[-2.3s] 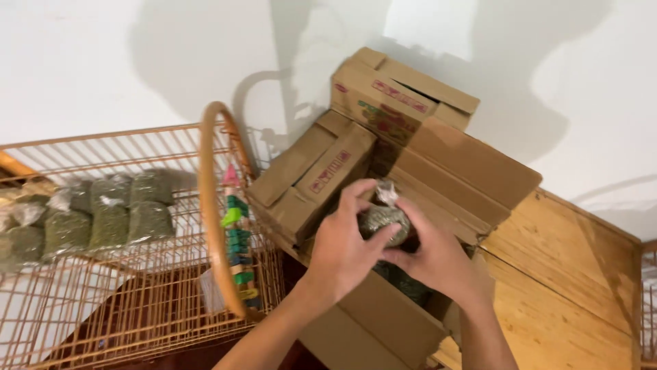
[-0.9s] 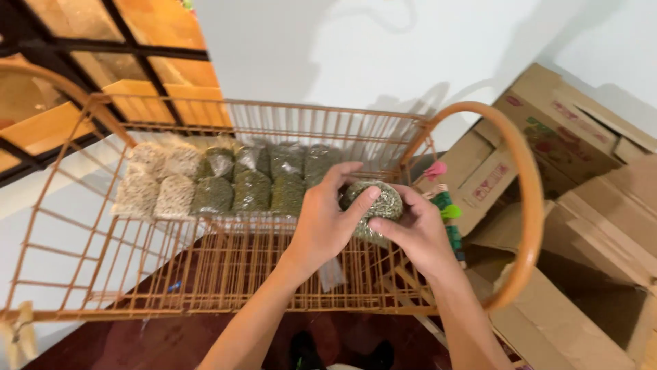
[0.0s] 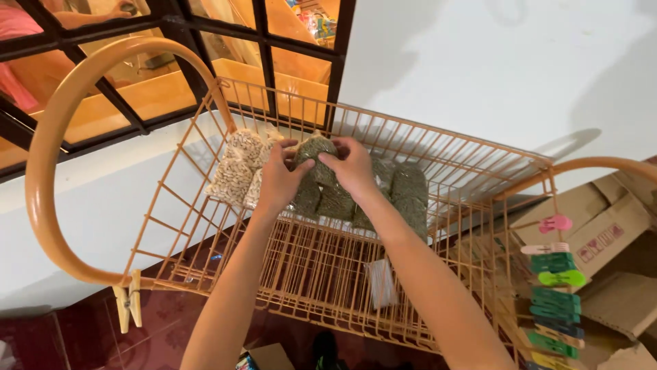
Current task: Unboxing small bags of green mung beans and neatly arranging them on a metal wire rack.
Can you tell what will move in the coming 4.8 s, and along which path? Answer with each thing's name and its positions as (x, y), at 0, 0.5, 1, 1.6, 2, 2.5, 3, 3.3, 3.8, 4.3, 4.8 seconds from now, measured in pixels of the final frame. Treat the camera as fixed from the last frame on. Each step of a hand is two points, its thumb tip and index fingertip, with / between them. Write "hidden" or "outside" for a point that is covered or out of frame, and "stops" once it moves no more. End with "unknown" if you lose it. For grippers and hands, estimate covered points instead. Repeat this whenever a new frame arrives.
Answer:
bag of green mung beans: (314, 154) (322, 150) stops
bag of green mung beans: (336, 202) (336, 202) (336, 202) (344, 187) (313, 177) (333, 185) (360, 201) stops
bag of green mung beans: (361, 217) (361, 217) (361, 217) (361, 217) (361, 217) (361, 217) (361, 217) (361, 217) (388, 207) (373, 162) (357, 149)
left hand: (312, 162)/(298, 144) (314, 151)/(316, 126) (335, 166)/(327, 131) (327, 148)/(328, 126) (319, 162)/(320, 142) (347, 213)/(346, 170) (363, 211)/(356, 182) (351, 209)/(355, 178) (372, 236)/(366, 188) (361, 173)/(362, 150) (355, 174)/(349, 153)
right hand: (320, 157)/(327, 148) (326, 161)/(323, 149) (368, 168)/(364, 154) (351, 191)/(358, 176) (333, 181)/(345, 169) (348, 199)/(353, 176) (361, 197)/(366, 186) (372, 192)/(379, 176) (390, 198)/(399, 197) (380, 149)/(386, 149) (368, 145)/(377, 137)

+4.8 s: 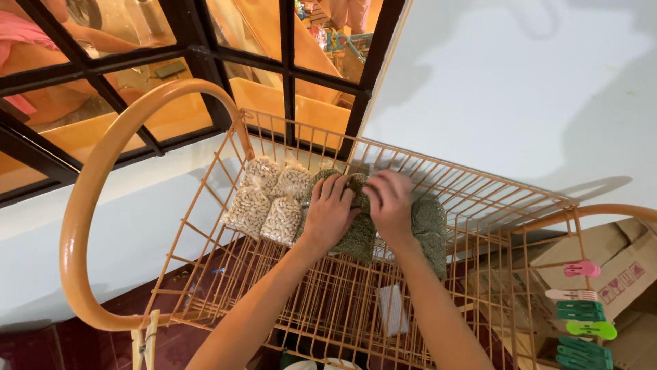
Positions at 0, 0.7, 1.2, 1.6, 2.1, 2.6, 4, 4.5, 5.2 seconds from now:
bag of green mung beans: (358, 192) (366, 192) (365, 198) (371, 207) stops
bag of green mung beans: (432, 253) (432, 253) (432, 253) (432, 253) (435, 268) (372, 262) (359, 245) (354, 250) (354, 250)
bag of green mung beans: (429, 216) (429, 216) (429, 216) (429, 216) (429, 216) (429, 216) (429, 216) (442, 232) (397, 249)
left hand: (357, 212)/(350, 191) (359, 209)/(360, 180) (359, 211)/(361, 182) (370, 223)/(375, 194) (420, 277)/(414, 245) (362, 265)/(353, 239) (381, 285)/(364, 229) (434, 274)/(426, 235) (387, 257)/(369, 215)
right hand: (369, 185)/(378, 177) (366, 189)/(371, 177) (370, 198)/(371, 186) (434, 221)/(437, 210) (426, 258)/(441, 254) (368, 258)/(371, 231) (399, 221)/(403, 215) (423, 234)/(447, 210) (394, 247)/(391, 226)

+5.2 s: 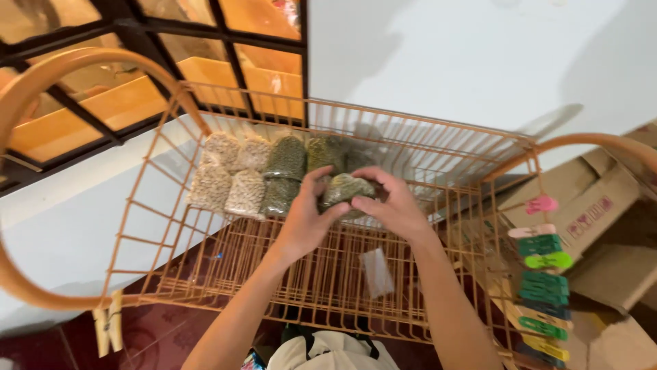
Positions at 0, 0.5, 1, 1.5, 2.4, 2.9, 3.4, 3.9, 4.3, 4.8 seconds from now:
bag of green mung beans: (347, 193) (295, 195) (289, 192) (293, 194) (300, 198) stops
bag of green mung beans: hidden hidden hidden hidden hidden hidden hidden (602, 345) outside outside
left hand: (348, 207)/(330, 169) (293, 195)/(274, 181) (316, 199)/(310, 166) (319, 201)/(317, 167) outside outside (547, 330)/(538, 329) (587, 360)/(576, 323) outside outside
right hand: (353, 197)/(352, 177) (295, 181)/(302, 172) (321, 186)/(325, 166) (320, 205)/(337, 169) outside outside outside (624, 363)/(608, 340) outside outside

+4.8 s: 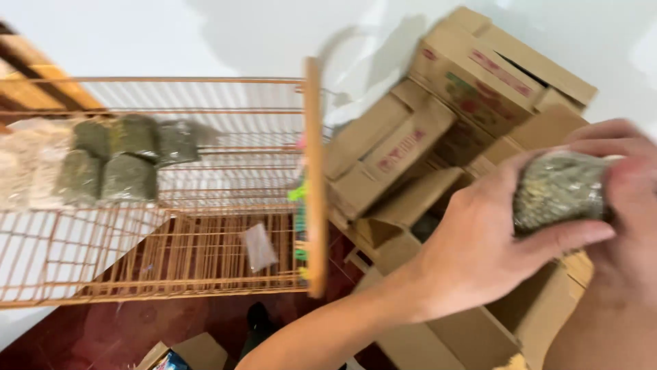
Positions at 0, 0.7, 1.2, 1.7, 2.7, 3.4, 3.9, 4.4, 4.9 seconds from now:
bag of green mung beans: (560, 193) (176, 132) (152, 150) (183, 164) (169, 160) (172, 165) stops
left hand: (611, 238)/(544, 169) (208, 135)/(225, 128) (180, 147)/(181, 135) (191, 165)/(180, 154) (185, 185)/(187, 151) (187, 187)/(194, 157) (193, 187)/(194, 160) (190, 237)/(182, 208) (516, 293)/(537, 257)
right hand: (624, 161)/(581, 162) (200, 66)/(204, 63) (163, 143)/(179, 133) (213, 154)/(219, 148) (217, 144)/(228, 141) (204, 137)/(225, 136) (211, 150)/(212, 134) (188, 294)/(170, 242) (526, 231)/(522, 220)

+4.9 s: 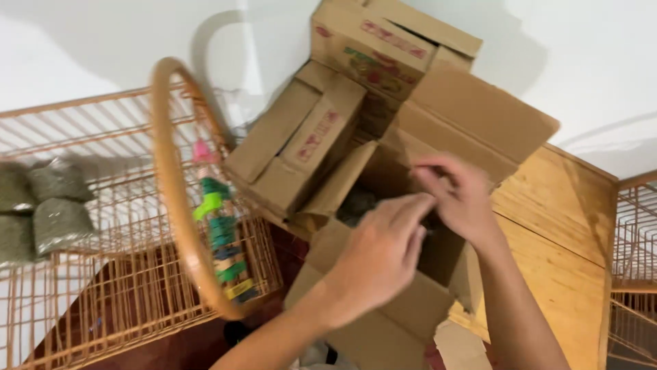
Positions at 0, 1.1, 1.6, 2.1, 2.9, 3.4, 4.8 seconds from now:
bag of green mung beans: hidden hidden (375, 219) (401, 192) (414, 206) (383, 243) (166, 175)
left hand: (415, 235)/(422, 197) (359, 209)/(360, 210) (364, 192)/(364, 189) (402, 156)/(396, 169) (428, 214)/(416, 176) (390, 290)/(346, 213) (83, 174)/(84, 169)
right hand: (423, 173)/(417, 164) (394, 263)/(377, 248) (395, 222)/(376, 215) (413, 185)/(409, 179) (401, 234)/(416, 192) (377, 269)/(406, 169) (154, 162)/(166, 153)

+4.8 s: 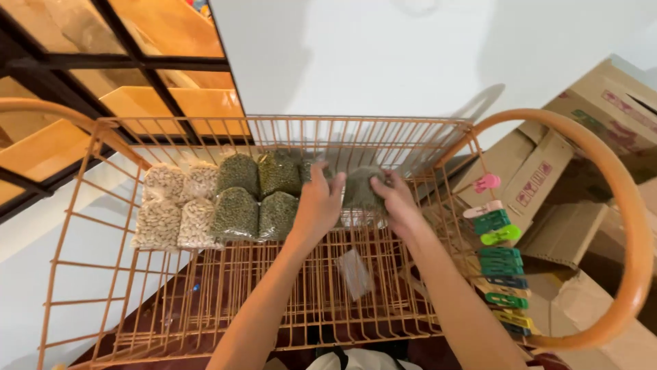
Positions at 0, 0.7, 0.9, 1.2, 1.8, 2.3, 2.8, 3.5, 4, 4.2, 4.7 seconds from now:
bag of green mung beans: (364, 189) (354, 176) (358, 174) (356, 175) (333, 176) stops
bag of green mung beans: hidden hidden hidden hidden hidden hidden hidden hidden (549, 282) (572, 286) (635, 298)
left hand: (342, 175)/(328, 167) (336, 201)/(341, 176) (343, 204)/(354, 173) (353, 205)/(347, 170) (409, 195)/(418, 151) outside (586, 333)/(582, 334) (533, 313)/(522, 295) (541, 303)/(525, 265) (593, 297)/(548, 267) (642, 264)/(603, 269)
right hand: (374, 178)/(375, 171) (362, 171)/(371, 163) (368, 184)/(364, 169) (362, 193)/(361, 166) (398, 253)/(411, 196) outside (590, 317)/(579, 309) (532, 301)/(521, 296) (568, 278)/(559, 281) (596, 275)/(584, 277) (638, 313)/outside

